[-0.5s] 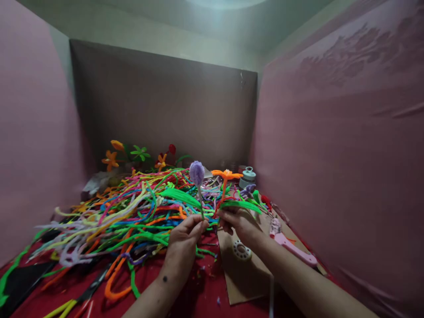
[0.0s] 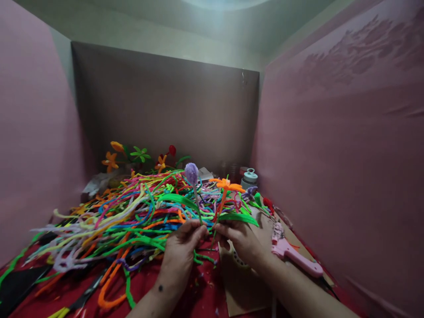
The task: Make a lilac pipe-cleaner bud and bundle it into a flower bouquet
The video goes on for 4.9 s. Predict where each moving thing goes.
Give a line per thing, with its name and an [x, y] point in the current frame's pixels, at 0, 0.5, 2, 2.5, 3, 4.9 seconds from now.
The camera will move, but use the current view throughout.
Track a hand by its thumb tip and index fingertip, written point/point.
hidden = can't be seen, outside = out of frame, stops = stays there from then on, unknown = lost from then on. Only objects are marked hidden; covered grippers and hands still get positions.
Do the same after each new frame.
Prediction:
lilac pipe-cleaner bud with green leaf: [191, 177] [199, 180] [225, 188] [225, 186] [224, 185] [225, 178]
orange pipe-cleaner flower with green leaf: [226, 186] [231, 196] [235, 205] [232, 207] [231, 206] [232, 194]
left hand: [210, 228]/[205, 227] [214, 229]/[213, 236] [216, 238]/[215, 229] [217, 236]/[217, 235] [218, 236]/[216, 234] [223, 242]/[225, 246]
right hand: [213, 225]/[223, 239] [216, 232]/[225, 245] [215, 234]/[232, 249] [218, 234]/[233, 250] [218, 237]/[229, 250] [221, 232]/[227, 249]

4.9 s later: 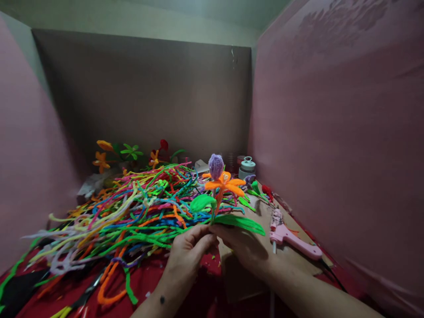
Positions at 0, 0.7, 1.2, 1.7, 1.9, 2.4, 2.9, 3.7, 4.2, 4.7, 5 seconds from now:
lilac pipe-cleaner bud with green leaf: [216, 169] [219, 169] [221, 169] [185, 162] [190, 160] [179, 158] [187, 160] [201, 168] [213, 174] [234, 182] [187, 160]
orange pipe-cleaner flower with green leaf: [224, 185] [227, 187] [228, 185] [198, 176] [202, 176] [192, 172] [202, 180] [214, 189] [223, 197] [237, 205] [201, 179]
lilac open-petal pipe-cleaner flower: [249, 180] [249, 180] [249, 180] [249, 180] [247, 183] [253, 157] [217, 168] [224, 184] [213, 184] [203, 184] [232, 177]
left hand: [217, 235]/[219, 239] [218, 236]/[220, 247] [217, 233]/[218, 250] [204, 223]/[204, 234] [205, 224]/[206, 235] [199, 220]/[201, 228] [205, 229]/[208, 241] [208, 230]/[207, 246] [209, 230]/[209, 241] [213, 234]/[212, 238] [204, 222]/[202, 237]
right hand: [213, 225]/[221, 241] [215, 228]/[218, 238] [217, 226]/[221, 239] [246, 200]/[247, 203] [257, 193]/[259, 190] [260, 178]/[263, 183] [214, 213]/[215, 215] [208, 227]/[209, 233] [211, 227]/[211, 225] [212, 228]/[209, 224] [218, 218]/[215, 221]

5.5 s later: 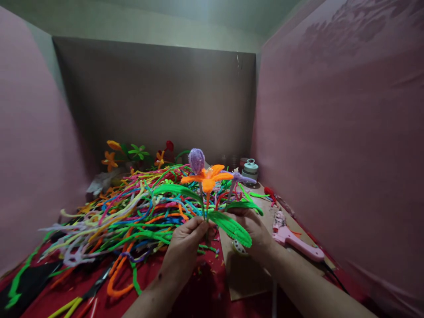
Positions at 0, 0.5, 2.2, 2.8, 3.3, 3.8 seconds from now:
lilac pipe-cleaner bud with green leaf: [196, 163] [197, 163] [223, 167] [224, 168] [217, 169] [211, 172]
orange pipe-cleaner flower with green leaf: [208, 178] [209, 179] [230, 195] [232, 189] [230, 191] [229, 201]
lilac open-petal pipe-cleaner flower: [238, 178] [241, 180] hidden [249, 179] [246, 178] [245, 177]
left hand: [210, 222]/[211, 233] [209, 221]/[211, 231] [218, 232]/[218, 231] [217, 234]/[223, 241] [218, 231]/[219, 239] [215, 230]/[215, 233]
right hand: [222, 216]/[216, 214] [225, 215]/[226, 226] unknown

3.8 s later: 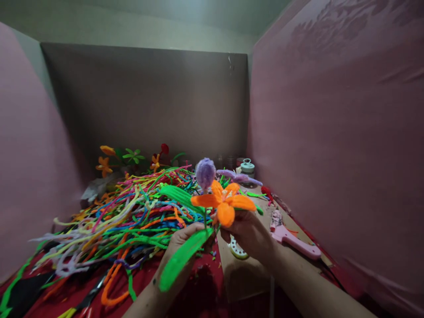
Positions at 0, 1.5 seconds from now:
lilac pipe-cleaner bud with green leaf: [205, 174] [214, 170]
right hand: [221, 223]/[218, 227] [216, 233]/[218, 244]

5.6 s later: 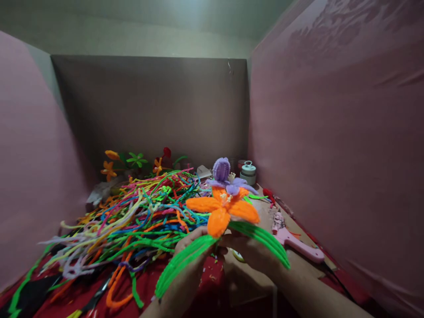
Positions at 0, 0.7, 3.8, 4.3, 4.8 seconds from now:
lilac pipe-cleaner bud with green leaf: [222, 170] [227, 165] [208, 176] [221, 171] [219, 171]
orange pipe-cleaner flower with green leaf: [223, 208] [222, 182] [189, 225] [177, 236] [191, 210]
lilac open-petal pipe-cleaner flower: [235, 186] [237, 174] [230, 178] [245, 177] [264, 186]
left hand: [220, 237]/[226, 244] [218, 235]/[212, 230] [227, 232]/[221, 221] unknown
right hand: [218, 237]/[216, 249] [220, 226]/[218, 228] [221, 230]/[228, 237] [225, 220]/[223, 223] [225, 222]/[230, 223]

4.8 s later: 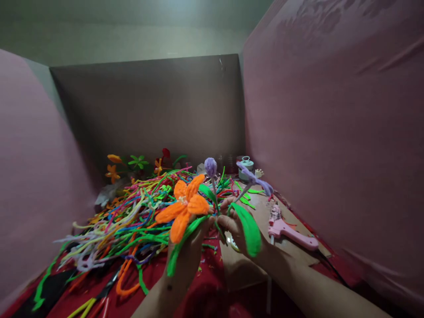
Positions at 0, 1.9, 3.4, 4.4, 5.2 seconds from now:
lilac pipe-cleaner bud with green leaf: [211, 168] hidden hidden [226, 180] [226, 175]
orange pipe-cleaner flower with green leaf: [185, 206] [186, 203] [231, 177] [241, 181] [234, 193]
lilac open-petal pipe-cleaner flower: [254, 180] [216, 188] [246, 183] [240, 192] [239, 178]
left hand: [215, 219]/[212, 221] [214, 222]/[212, 218] [222, 221]/[221, 218] [225, 221]/[225, 237] [225, 225]/[224, 251]
right hand: [217, 216]/[223, 217] [208, 234]/[210, 235] unknown

